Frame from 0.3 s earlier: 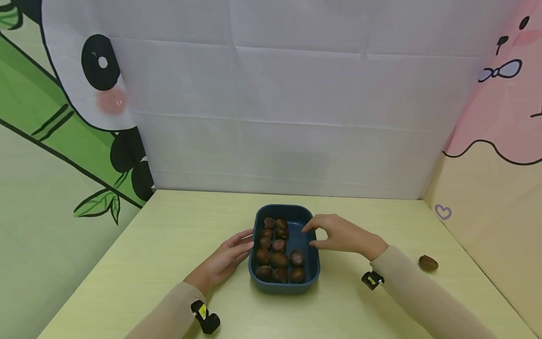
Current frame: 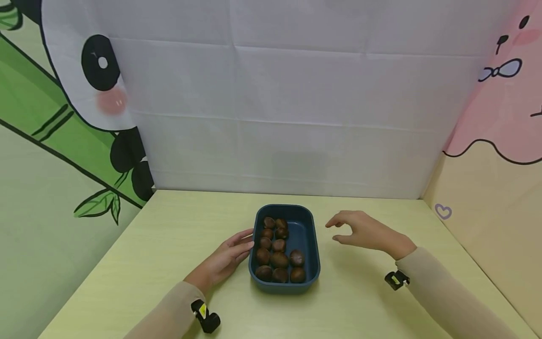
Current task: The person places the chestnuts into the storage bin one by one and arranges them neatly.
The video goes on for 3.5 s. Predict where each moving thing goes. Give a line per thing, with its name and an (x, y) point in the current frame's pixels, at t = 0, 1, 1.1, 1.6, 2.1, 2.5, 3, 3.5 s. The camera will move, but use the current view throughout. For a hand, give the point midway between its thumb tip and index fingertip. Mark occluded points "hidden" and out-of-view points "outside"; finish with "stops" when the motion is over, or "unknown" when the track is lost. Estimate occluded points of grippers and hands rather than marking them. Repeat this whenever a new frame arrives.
brown chestnut: (429, 263) (431, 260) (431, 260) (424, 257) (387, 243) (348, 226) (310, 227) (294, 235)
right hand: (322, 232) (409, 259) (409, 260) (403, 257) (369, 243) (332, 228) (294, 230) (280, 240)

